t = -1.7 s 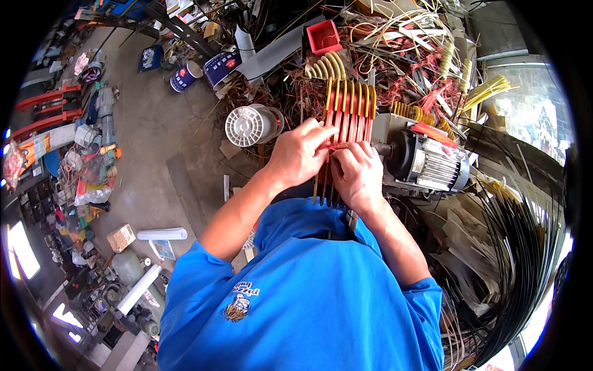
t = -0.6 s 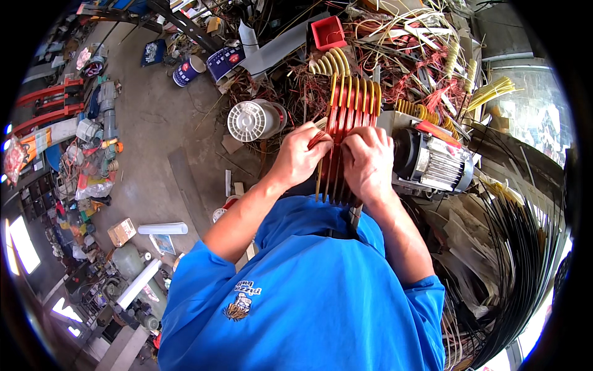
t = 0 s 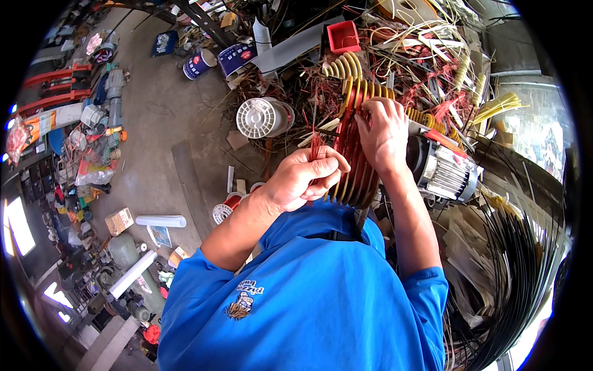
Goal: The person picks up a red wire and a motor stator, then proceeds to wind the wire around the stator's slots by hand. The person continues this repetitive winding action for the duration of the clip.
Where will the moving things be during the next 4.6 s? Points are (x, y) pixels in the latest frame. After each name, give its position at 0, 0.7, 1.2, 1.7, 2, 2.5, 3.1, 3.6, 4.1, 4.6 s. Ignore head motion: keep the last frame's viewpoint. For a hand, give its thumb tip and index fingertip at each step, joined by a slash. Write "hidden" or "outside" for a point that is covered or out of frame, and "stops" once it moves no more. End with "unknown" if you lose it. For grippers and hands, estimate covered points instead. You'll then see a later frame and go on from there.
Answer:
bundle of short red wire ties: (315, 148) (328, 160) (325, 176) (346, 136) (349, 115) (311, 130) (316, 138) (318, 139) (359, 129) (340, 139)
left hand: (331, 158)/(343, 170) (341, 173)/(353, 178) (339, 175)/(340, 173) (345, 138)/(357, 126) (339, 115)/(349, 100) (325, 130)/(329, 127) (330, 139)/(334, 137) (329, 139)/(332, 133) (354, 129)/(354, 125) (346, 144)/(345, 145)
right hand: (359, 118)/(364, 110) (374, 138)/(376, 141) (370, 172)/(377, 170) (381, 153)/(385, 151) (378, 151)/(379, 147) (374, 144)/(377, 142) (373, 140)/(376, 140) (383, 123)/(385, 126) (381, 124)/(384, 126) (352, 153)/(357, 149)

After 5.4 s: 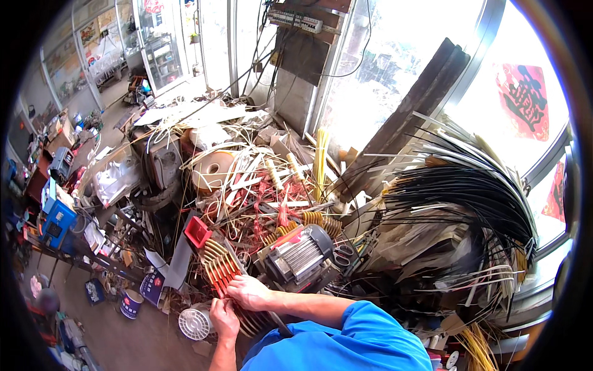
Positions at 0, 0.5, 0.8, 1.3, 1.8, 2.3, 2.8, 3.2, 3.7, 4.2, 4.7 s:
bundle of short red wire ties: (225, 302) (221, 295) (222, 299) (235, 295) (226, 308) (225, 311) (226, 317) (239, 320) (216, 311) (220, 315) (222, 317)
left hand: (230, 301)/(229, 303) (224, 296)/(225, 292) (227, 299)/(228, 296) (235, 296)/(234, 291) (235, 304)/(239, 302) (235, 310)/(248, 313) (238, 313)/(245, 308) (240, 314)/(240, 310) (227, 304)/(231, 298) (230, 310)/(235, 304) (233, 312)/(238, 306)
right hand: (233, 302)/(233, 296) (232, 307)/(230, 300) (235, 301)/(233, 296) (242, 304)/(243, 298) (243, 295)/(238, 288) (226, 292)/(225, 288) (239, 272)/(241, 274) (252, 309)/(251, 305) (251, 286)/(250, 284) (252, 287)/(250, 285) (249, 281)/(252, 279)

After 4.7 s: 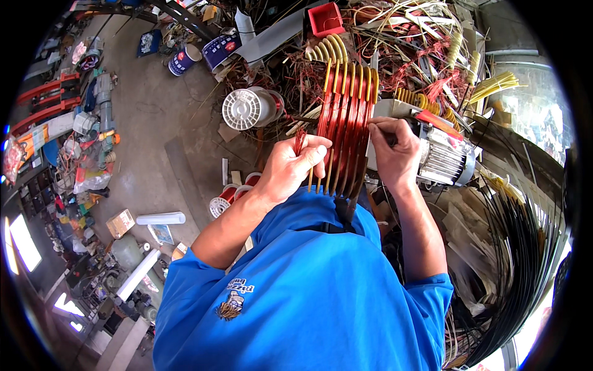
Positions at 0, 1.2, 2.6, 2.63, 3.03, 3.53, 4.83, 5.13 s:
bundle of short red wire ties: (299, 143) (326, 129) (338, 125) (336, 128) (338, 119) (324, 135) (321, 146) (320, 152)
left hand: (322, 148)/(332, 143) (340, 131)/(340, 133) (341, 131)/(342, 125) (339, 132)/(338, 128) (348, 123)/(348, 114) (331, 140)/(332, 135) (342, 158)/(339, 166) (342, 157)/(355, 160)
right hand: (372, 127)/(378, 128) (346, 138)/(352, 133) (351, 140)/(353, 135) (353, 138)/(355, 134) (347, 143)/(359, 138) (353, 129)/(357, 121) (337, 142)/(337, 144) (393, 120)/(393, 120)

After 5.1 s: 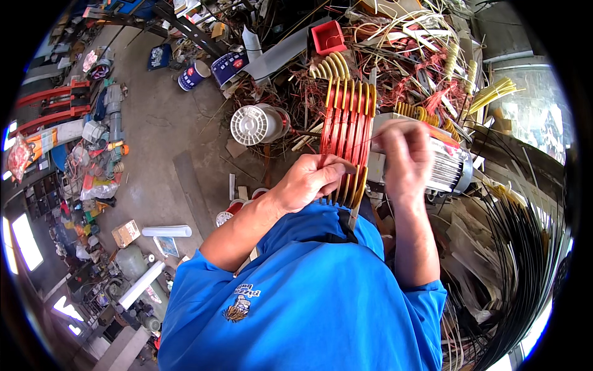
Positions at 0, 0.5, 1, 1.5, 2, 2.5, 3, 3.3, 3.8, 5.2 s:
bundle of short red wire ties: (322, 163) (321, 165) (355, 124) (314, 124) (311, 144) (311, 149) (359, 141) (352, 132) (338, 140) (348, 140)
left hand: (343, 168)/(355, 171) (333, 162)/(333, 164) (358, 129)/(361, 123) (324, 124)/(324, 113) (323, 144)/(325, 135) (325, 149)/(325, 142) (348, 142)/(353, 132) (351, 131)/(346, 132) (347, 142)/(343, 145) (350, 142)/(351, 138)
right hand: (389, 131)/(389, 131) (363, 180)/(371, 179) (378, 156)/(383, 154) (377, 158)/(381, 154) (377, 165)/(378, 156) (384, 133)/(386, 133) (388, 115)/(388, 118) (378, 120)/(379, 121) (350, 150)/(356, 144) (362, 150)/(364, 148)

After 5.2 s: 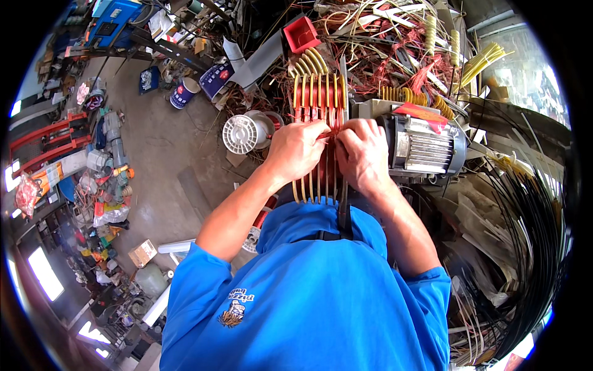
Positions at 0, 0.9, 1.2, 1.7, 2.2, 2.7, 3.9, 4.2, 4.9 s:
bundle of short red wire ties: (325, 135) (323, 139) (294, 157) (303, 204) (326, 201) (312, 191) (309, 161) (328, 160) (341, 147)
left hand: (327, 138)/(328, 133) (329, 145)/(327, 140) (315, 165)/(332, 173) (326, 213)/(325, 223) (348, 204)/(352, 215) (326, 186)/(326, 183) (309, 150)/(310, 140) (325, 151)/(326, 143) (335, 152)/(335, 130)
right hand: (341, 143)/(342, 141) (341, 133)/(343, 125) (345, 119)/(354, 106) (314, 208)/(313, 203) (356, 187)/(359, 192) (365, 191)/(371, 192) (365, 140)/(367, 143) stops

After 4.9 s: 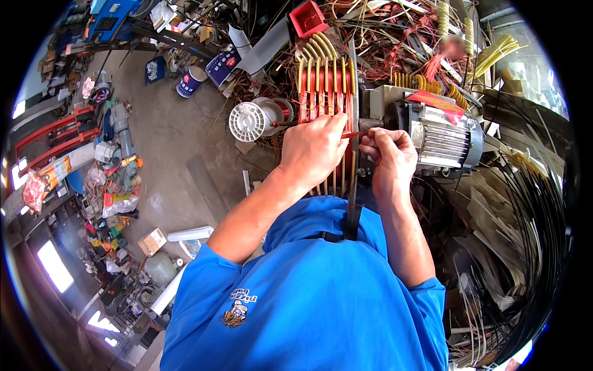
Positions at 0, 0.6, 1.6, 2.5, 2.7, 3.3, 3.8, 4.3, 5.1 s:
bundle of short red wire ties: (349, 135) (342, 130) (333, 136) (333, 112) (328, 117) (341, 113) (304, 130) (264, 146) (273, 186)
yellow slotted winding form with red coils: (326, 122) (326, 121) (325, 122) (323, 119) (323, 119) (326, 117) (327, 124) (342, 122) (327, 120)
left hand: (343, 141)/(343, 117) (341, 128)/(339, 124) (334, 132)/(337, 126) (339, 117)/(337, 113) (335, 122)/(330, 121) (344, 119)/(347, 112) (314, 131)/(313, 122) (276, 145)/(280, 148) (286, 184)/(290, 183)
right hand: (379, 130)/(380, 135) (371, 130)/(373, 131) (350, 142)/(353, 141) (335, 132)/(338, 128) (337, 124)/(344, 122) (340, 131)/(346, 126) (362, 149)/(370, 139) (374, 195)/(359, 202) (352, 178)/(353, 160)

